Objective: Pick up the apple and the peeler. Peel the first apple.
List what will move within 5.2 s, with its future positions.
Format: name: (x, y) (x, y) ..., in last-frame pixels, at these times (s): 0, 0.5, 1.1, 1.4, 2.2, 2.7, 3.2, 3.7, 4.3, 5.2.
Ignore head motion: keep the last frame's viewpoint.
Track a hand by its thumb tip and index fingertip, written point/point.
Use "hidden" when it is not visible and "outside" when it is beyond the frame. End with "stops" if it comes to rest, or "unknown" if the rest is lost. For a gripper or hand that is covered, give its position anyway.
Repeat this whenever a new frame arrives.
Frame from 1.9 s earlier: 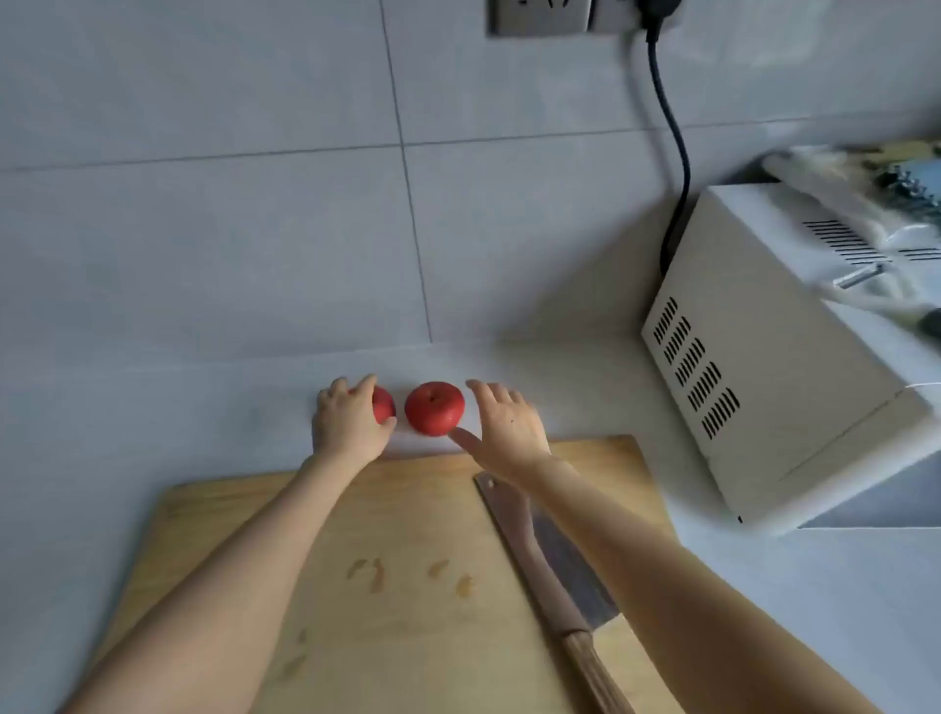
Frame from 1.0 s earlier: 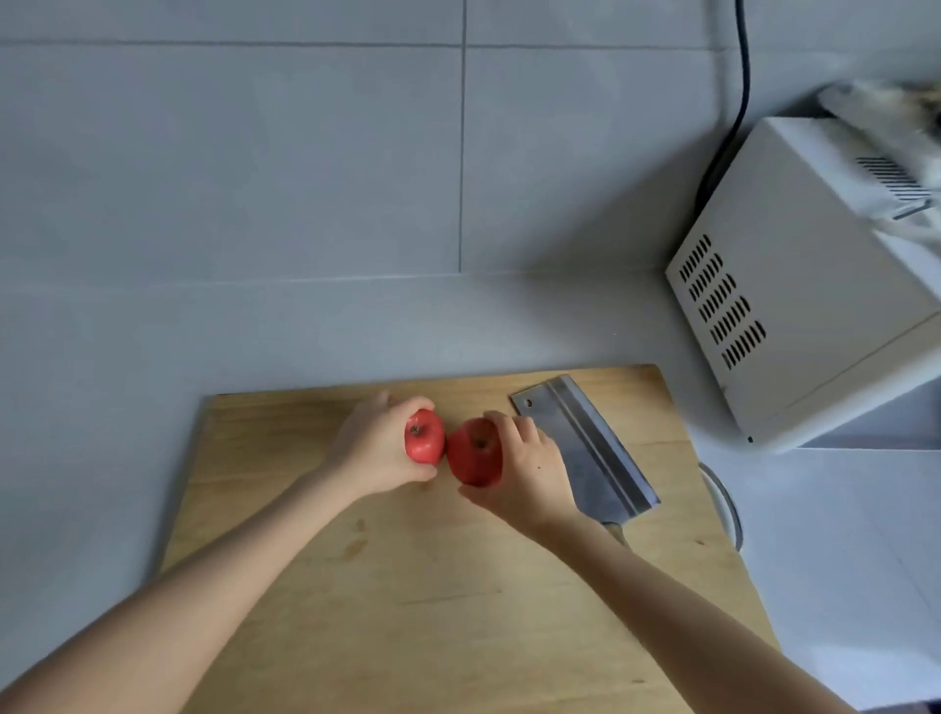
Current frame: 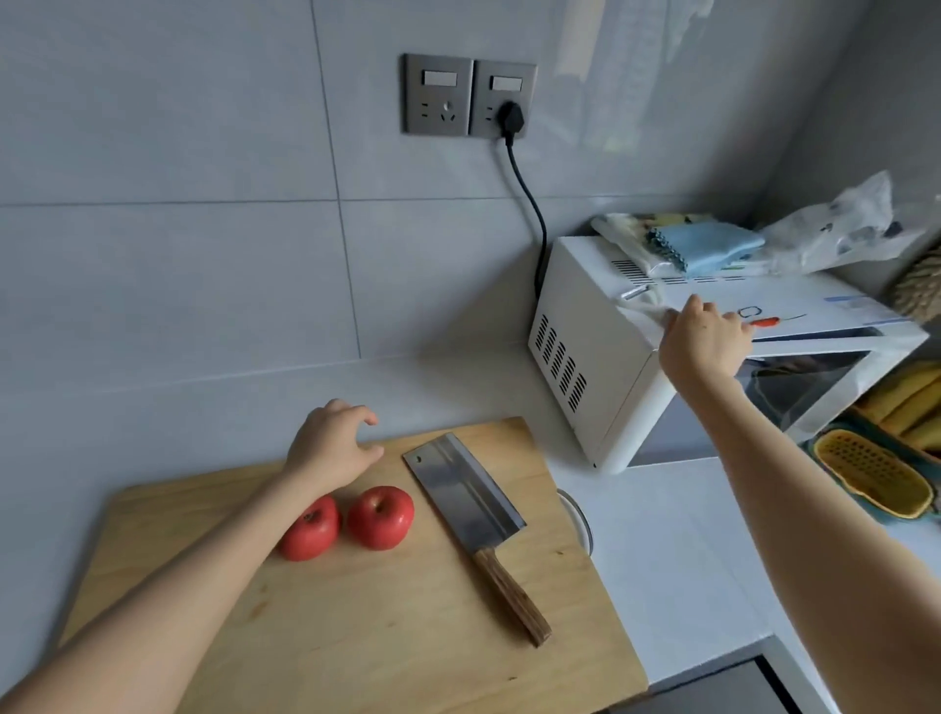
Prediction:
red apple: (309, 529) (309, 529) (317, 521) (279, 556) outside outside outside outside outside outside
white peeler with green handle: (673, 317) (594, 341) (415, 537) (388, 569) outside outside outside outside outside outside
left hand: (381, 442)/(374, 415) (331, 474)/(325, 454) (337, 554)/(315, 485) (301, 587)/(289, 529) outside outside outside outside outside outside
right hand: (683, 316)/(701, 311) (606, 354)/(613, 361) (415, 566)/(412, 548) (333, 593)/(347, 612) outside outside outside outside outside outside

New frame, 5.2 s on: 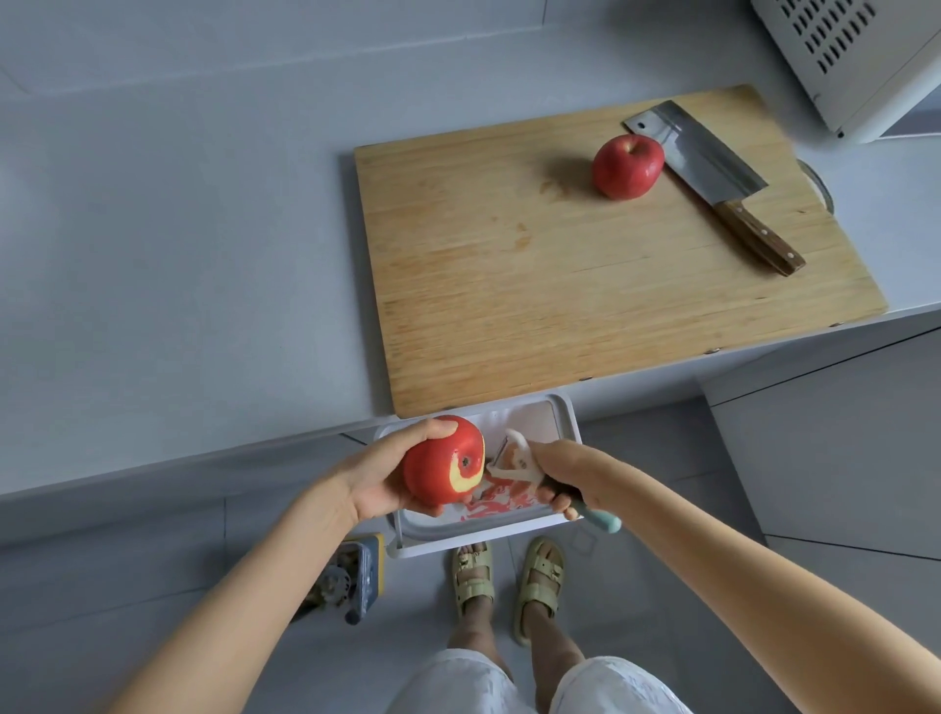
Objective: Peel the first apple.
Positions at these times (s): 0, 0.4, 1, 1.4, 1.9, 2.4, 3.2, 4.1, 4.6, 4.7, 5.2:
red apple: (444, 461) (447, 475) (430, 457) (438, 456) (436, 440) (442, 452) (438, 453) (435, 456) (433, 455) (435, 458) (440, 423)
white peeler with green handle: (547, 483) (513, 446) (535, 434) (515, 426) (554, 429) (541, 437) (527, 430) (519, 419) (538, 470) (533, 483) (534, 412)
left hand: (467, 435)/(472, 440) (457, 422)/(471, 468) (433, 411)/(459, 441) (444, 412)/(466, 436) (429, 397)/(453, 420) (461, 459)/(470, 435) (452, 441)/(456, 444) (439, 447)/(458, 441) (442, 458)/(447, 443) (450, 458)/(449, 440) (454, 417)/(450, 418)
right hand: (516, 431)/(519, 488) (477, 417)/(502, 442) (515, 401)/(540, 439) (484, 392)/(503, 420) (523, 403)/(552, 438) (513, 402)/(541, 441) (498, 399)/(510, 415) (484, 393)/(492, 407) (501, 438)/(523, 463) (494, 464)/(532, 497) (524, 405)/(506, 408)

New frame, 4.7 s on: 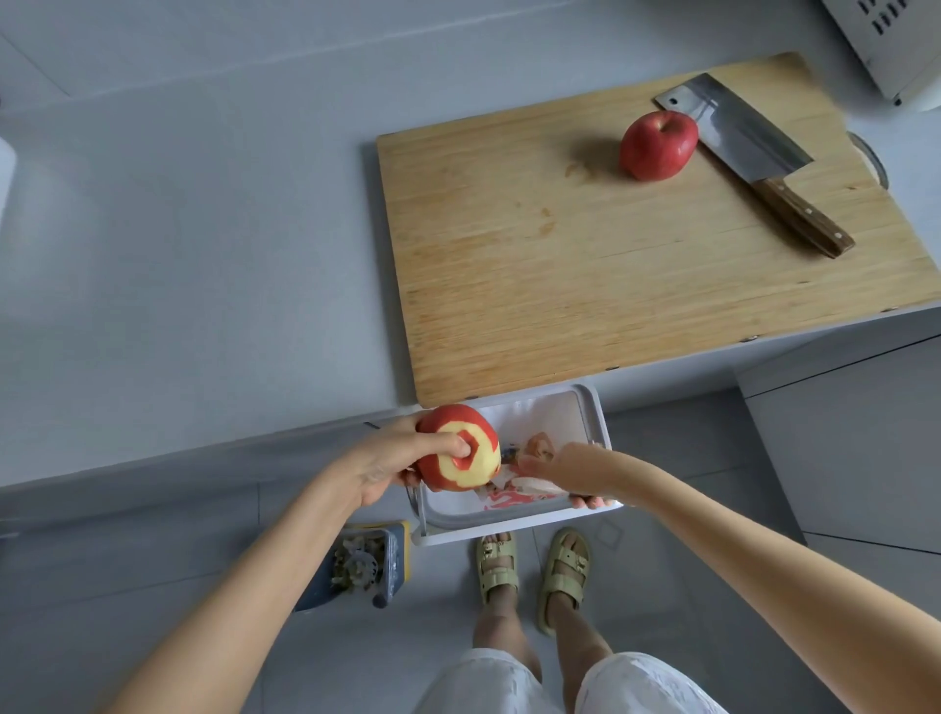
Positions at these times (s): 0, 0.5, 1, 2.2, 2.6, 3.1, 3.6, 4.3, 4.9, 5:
red apple: (457, 448) (462, 412) (453, 429) (446, 460) (444, 446) (450, 432) (454, 434) (451, 437) stops
white peeler with green handle: (557, 474) (558, 403) (530, 420) (530, 428) (547, 413) (562, 431) (533, 423) (522, 419) (551, 420) (548, 415)
left hand: (472, 448)/(471, 429) (476, 407)/(472, 408) (463, 415)/(462, 420) (450, 445)/(471, 443) (444, 439)/(465, 430) (461, 435)/(452, 406) (468, 430)/(465, 421) (457, 421)/(458, 420) (453, 425)/(466, 422) (456, 429)/(462, 424)
right hand: (517, 455)/(555, 488) (547, 395)/(529, 398) (468, 426)/(491, 431) (492, 407)/(483, 403) (516, 395)/(519, 409) (524, 426)/(517, 416) (500, 408)/(487, 398) (487, 405)/(474, 393) (524, 405)/(511, 394) (519, 397)/(504, 387)

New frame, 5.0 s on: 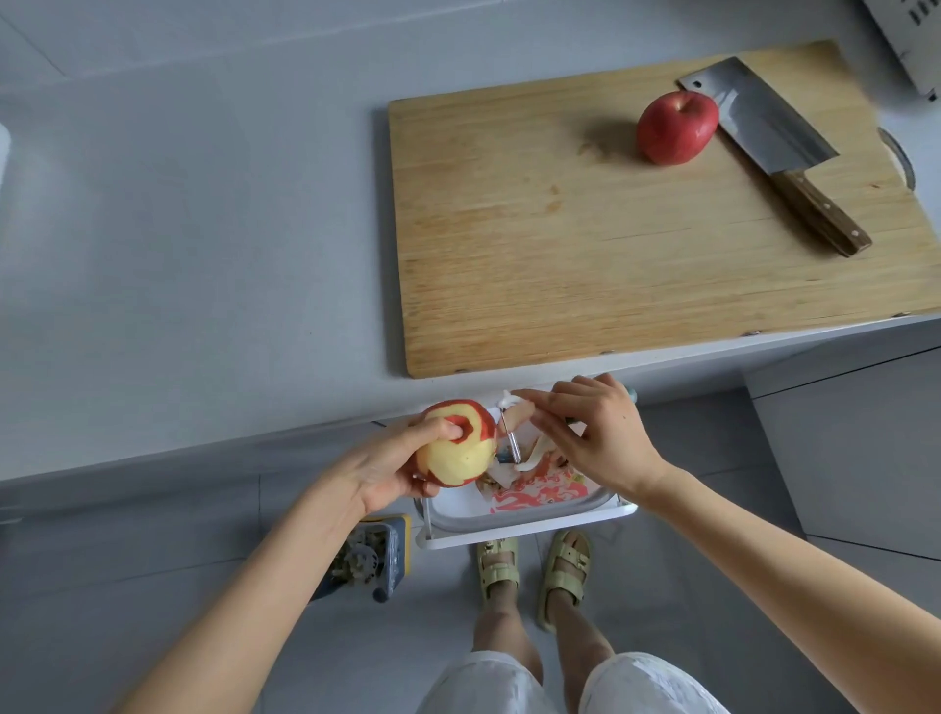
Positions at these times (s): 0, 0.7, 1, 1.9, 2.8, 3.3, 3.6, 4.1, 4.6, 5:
white peeler with green handle: (562, 421) (552, 426) (558, 444) (543, 427) (541, 429) (555, 423) (560, 432) (544, 427) (569, 449) (573, 437)
left hand: (467, 435)/(471, 427) (462, 444)/(473, 431) (449, 431)/(474, 417) (462, 433)/(477, 436) (458, 420)/(479, 450) (464, 422)/(476, 440) (452, 424)/(473, 440) (445, 414)/(481, 455) (454, 417)/(472, 437) (454, 418)/(453, 414)
right hand: (532, 402)/(516, 391) (517, 414)/(507, 407) (526, 423)/(514, 419) (505, 411)/(508, 415) (509, 406)/(516, 419) (524, 395)/(529, 419) (526, 409)/(544, 434) (518, 396)/(516, 416) (522, 420)/(546, 451) (538, 422)/(553, 426)

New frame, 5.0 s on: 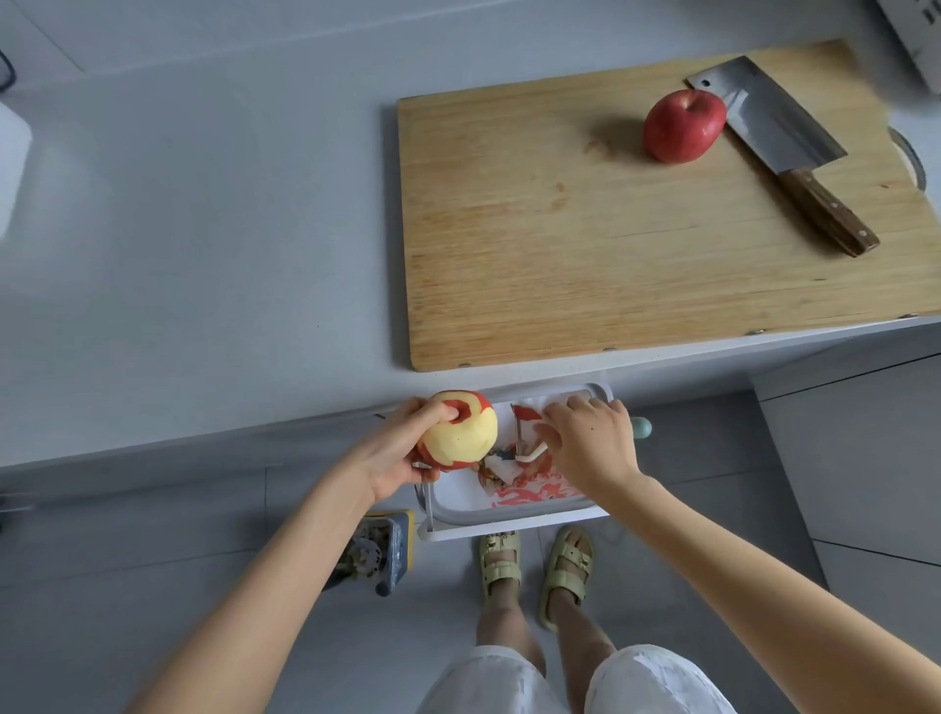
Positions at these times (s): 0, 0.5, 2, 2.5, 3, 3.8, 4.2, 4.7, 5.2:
red apple: (457, 430) (460, 439) (452, 426) (463, 446) (466, 458) (471, 453) (470, 456) (467, 436) (467, 442)
white peeler with green handle: (575, 433) (567, 441) (564, 436) (536, 414) (540, 424) (548, 424) (553, 416) (560, 422) (549, 422)
left hand: (457, 411)/(456, 408) (466, 423)/(453, 413) (448, 426)/(466, 411) (473, 432)/(482, 425) (472, 441)/(490, 434) (482, 448)/(490, 428) (474, 450)/(493, 436) (468, 414)/(479, 418) (474, 419)/(486, 425)
right hand: (541, 417)/(555, 422) (546, 436)/(552, 435) (530, 414)/(534, 430) (496, 394)/(499, 403) (505, 400)/(504, 410) (508, 400)/(509, 413) (513, 393)/(518, 405) (528, 394)/(523, 406) (520, 395)/(516, 407)

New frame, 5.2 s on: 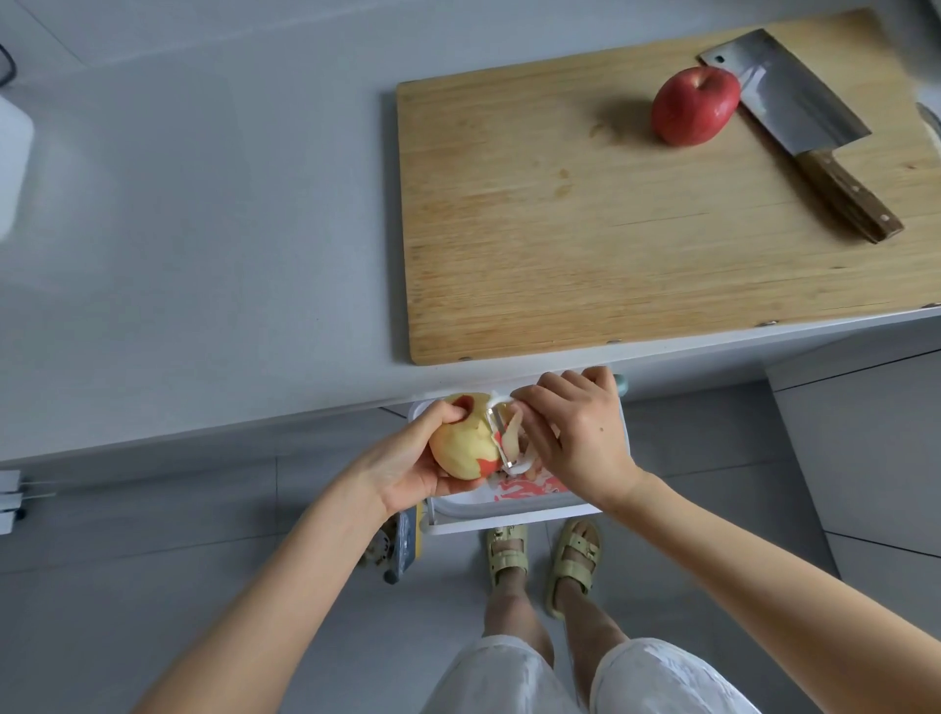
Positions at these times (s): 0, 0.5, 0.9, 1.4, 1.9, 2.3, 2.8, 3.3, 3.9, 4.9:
red apple: (466, 437) (462, 435) (463, 432) (453, 433) (450, 429) (454, 440) (444, 429) (456, 432) (443, 439) (447, 440)
white peeler with green handle: (548, 418) (563, 427) (569, 471) (558, 461) (569, 437) (530, 429) (543, 423) (528, 404) (564, 413) (544, 423)
left hand: (473, 415)/(486, 420) (459, 417)/(480, 411) (465, 415)/(481, 408) (461, 415)/(468, 408) (460, 412)/(458, 412) (466, 411)/(478, 422) (448, 413)/(472, 419) (464, 417)/(480, 423) (449, 420)/(481, 442) (449, 416)/(474, 454)
right hand: (519, 391)/(516, 403) (536, 413)/(540, 430) (527, 420)/(532, 488) (530, 417)/(520, 434) (533, 402)/(551, 447) (488, 402)/(505, 416) (507, 391)/(510, 398) (484, 380)/(498, 390) (529, 393)/(534, 403) (508, 397)/(510, 407)

